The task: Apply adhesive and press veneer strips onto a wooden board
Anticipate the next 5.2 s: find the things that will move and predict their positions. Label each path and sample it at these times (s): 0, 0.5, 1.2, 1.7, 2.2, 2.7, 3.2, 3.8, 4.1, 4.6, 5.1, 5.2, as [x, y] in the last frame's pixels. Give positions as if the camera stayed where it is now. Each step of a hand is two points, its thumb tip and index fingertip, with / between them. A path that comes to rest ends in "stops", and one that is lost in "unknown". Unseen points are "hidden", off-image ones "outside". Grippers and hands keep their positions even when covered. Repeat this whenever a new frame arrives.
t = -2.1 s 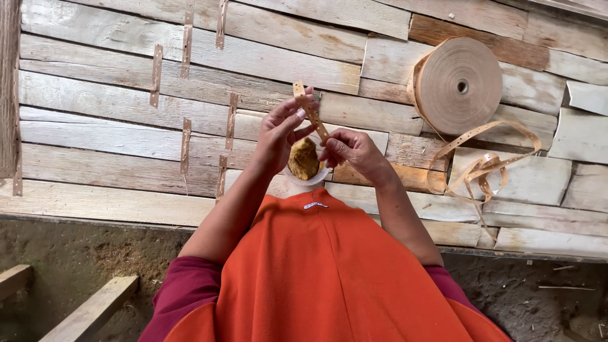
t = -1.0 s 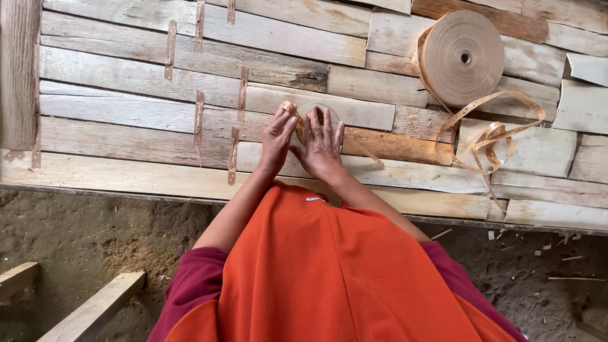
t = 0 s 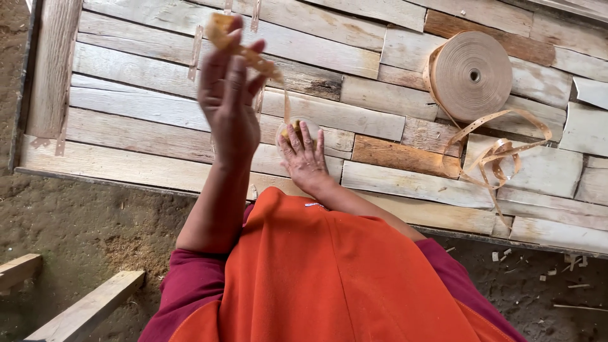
short perforated tape strip: [266, 68] [343, 85] [376, 90] [350, 115] [341, 109] stops
left hand: [243, 61]/[239, 37] [326, 81]/[346, 66] [325, 95]/[340, 77] [341, 78]/[337, 75] [350, 62]/[352, 60] [350, 63]/[351, 64] [346, 59]/[349, 48] [347, 80]/[353, 66] [348, 79]/[354, 66] [344, 85]/[354, 65] stops
right hand: [280, 164]/[278, 134] [350, 105]/[346, 99] [376, 84]/[374, 95] [351, 113]/[350, 115] [341, 105]/[340, 107] [339, 102]/[339, 105] [340, 100]/[339, 105] [341, 100]/[340, 106] [339, 100]/[339, 107] [338, 100]/[339, 105] [339, 101]/[345, 102] [340, 103]/[345, 106]

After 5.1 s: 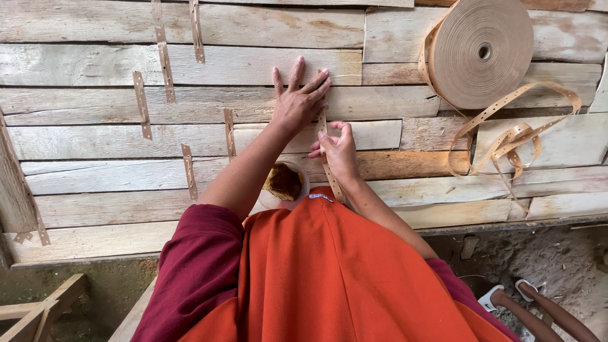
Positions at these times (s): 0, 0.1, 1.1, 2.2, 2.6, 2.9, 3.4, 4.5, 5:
short perforated tape strip: [323, 135] [323, 135] [328, 136] [376, 97] [380, 93] [377, 122] [359, 162] [329, 215] [409, 198]
left hand: [324, 106]/[331, 79] [325, 106]/[331, 79] [331, 132]/[332, 79] [324, 137]/[324, 72] [326, 140]/[326, 73] [333, 119]/[329, 75] [345, 150]/[334, 107] [326, 233]/[343, 236] [415, 216]/[404, 160]
right hand: [321, 132]/[328, 128] [322, 133]/[329, 133] [323, 136]/[328, 134] [322, 81]/[347, 54] [322, 75]/[348, 42] [315, 121]/[338, 89] [375, 145]/[379, 117] [371, 215]/[378, 182] [444, 218]/[422, 175]

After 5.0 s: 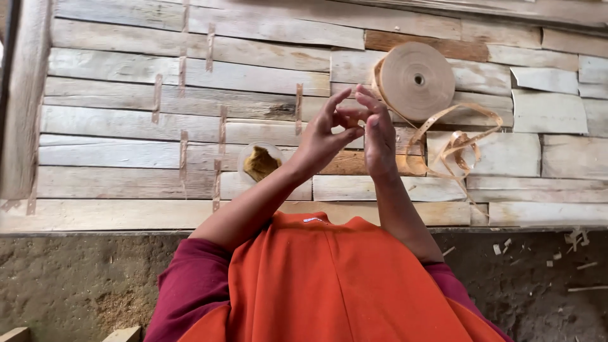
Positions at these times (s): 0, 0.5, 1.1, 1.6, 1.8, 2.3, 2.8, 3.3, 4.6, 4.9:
short perforated tape strip: [355, 116] [377, 86] [350, 56] [334, 63] [335, 66] [333, 67] [333, 64] [331, 70] stops
left hand: [362, 133]/[349, 89] [385, 66]/[376, 47] [344, 37]/[341, 34] [331, 37]/[328, 36] [333, 37]/[331, 36] [333, 43]/[330, 39] [330, 35]/[332, 25] [333, 57]/[336, 45] [335, 69]/[336, 41] [335, 67]/[337, 37]
right hand: [379, 119]/[363, 97] [368, 104]/[362, 96] [350, 64]/[347, 69] [333, 69]/[332, 77] [334, 66]/[330, 72] [332, 66]/[328, 72] [331, 67]/[326, 72] [329, 72]/[328, 72] [328, 86]/[325, 98] [328, 87]/[325, 98]

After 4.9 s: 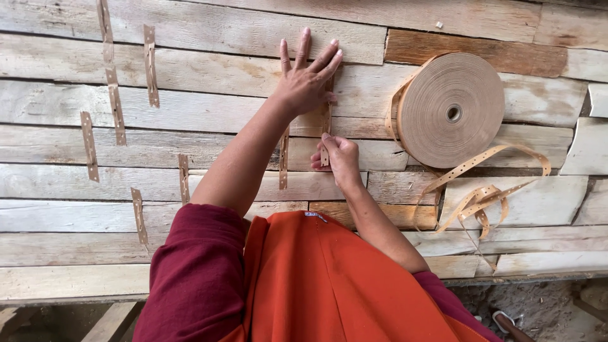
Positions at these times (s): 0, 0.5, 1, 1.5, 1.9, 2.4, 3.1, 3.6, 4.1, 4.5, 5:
left hand: [337, 98]/[343, 51] [333, 108]/[340, 86] [334, 125]/[341, 83] [334, 137]/[341, 83] [334, 137]/[341, 83] [336, 132]/[317, 61] [335, 133]/[323, 63] [335, 133]/[327, 63] [335, 134]/[329, 63] [345, 132]/[334, 69] [331, 130]/[336, 69]
right hand: [323, 134]/[318, 148] [322, 134]/[319, 147] [324, 140]/[321, 143] [323, 145]/[320, 159] [317, 155]/[328, 177] [327, 78]/[367, 43] [327, 53]/[363, 19] [328, 32]/outside [328, 94]/[358, 42] [322, 125]/[351, 80] [317, 149]/[348, 101]

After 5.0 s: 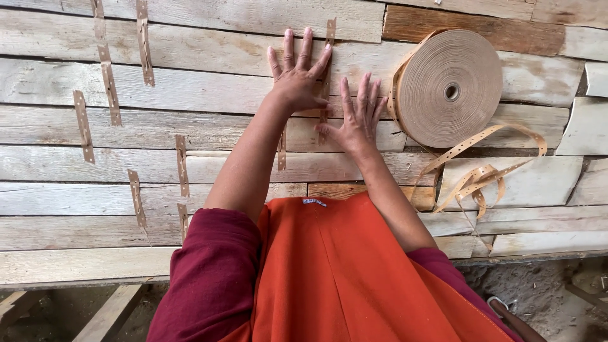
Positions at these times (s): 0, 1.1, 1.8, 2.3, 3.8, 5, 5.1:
large roll of brown paper tape: [450, 90] [450, 90] [450, 90] [450, 90] [450, 90] [464, 93] [468, 93]
long tangled perforated tape: [480, 178] [480, 178] [491, 189] [405, 181] [350, 177] [335, 181] [335, 181]
left hand: [327, 109]/[331, 47] [360, 211]/[369, 190] [436, 190]/[435, 190] [331, 214]/[316, 201] [341, 194]/[335, 190] [418, 103]/[406, 80] [432, 116]/[427, 94]
right hand: [313, 130]/[344, 80] [360, 192]/[363, 186] [415, 209]/[428, 202] [407, 191]/[409, 188] [412, 172]/[413, 168] [501, 127]/[515, 122] [505, 131]/[519, 126]

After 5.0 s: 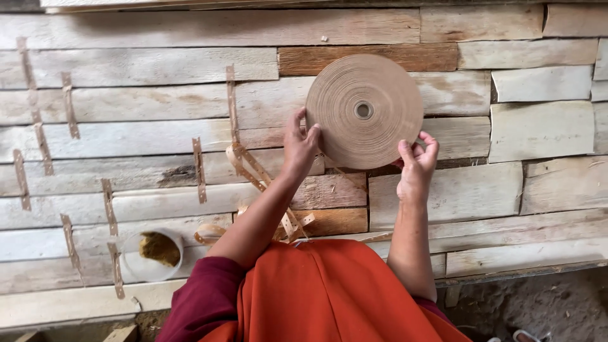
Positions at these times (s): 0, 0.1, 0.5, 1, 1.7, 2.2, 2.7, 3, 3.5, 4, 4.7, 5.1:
large roll of brown paper tape: [364, 111] [359, 111] [264, 125] [79, 159] [94, 156] [101, 155] stops
plastic tub with yellow-brown sponge: [154, 253] [154, 253] [154, 253] [154, 253] [154, 253] [172, 245] [203, 209] [221, 185] [218, 191] stops
long tangled perforated tape: [280, 211] [280, 211] [280, 211] [280, 211] [280, 211] [280, 211] [282, 195] [305, 241] [336, 185] [355, 167] [354, 163] [337, 165]
left hand: [318, 125]/[305, 106] [326, 136]/[317, 116] [192, 159]/[172, 132] [31, 199]/[48, 184] [70, 195]/[46, 192] [165, 225]/[163, 222] [177, 206]/[174, 189] [197, 186]/[185, 171] [291, 216]/[284, 192] [283, 210]/[290, 203] [280, 216]/[287, 207] [289, 223]/[276, 199]
right hand: [406, 139]/[423, 133] [404, 142]/[421, 136] [326, 160]/[345, 140] [133, 184]/[158, 154] [150, 173]/[159, 152] [171, 227]/[172, 221] [283, 192]/[289, 192] [420, 242]/[411, 233] [340, 192]/[333, 179] [383, 160]/[378, 153] [325, 185]/[317, 182] [357, 183]/[351, 180]

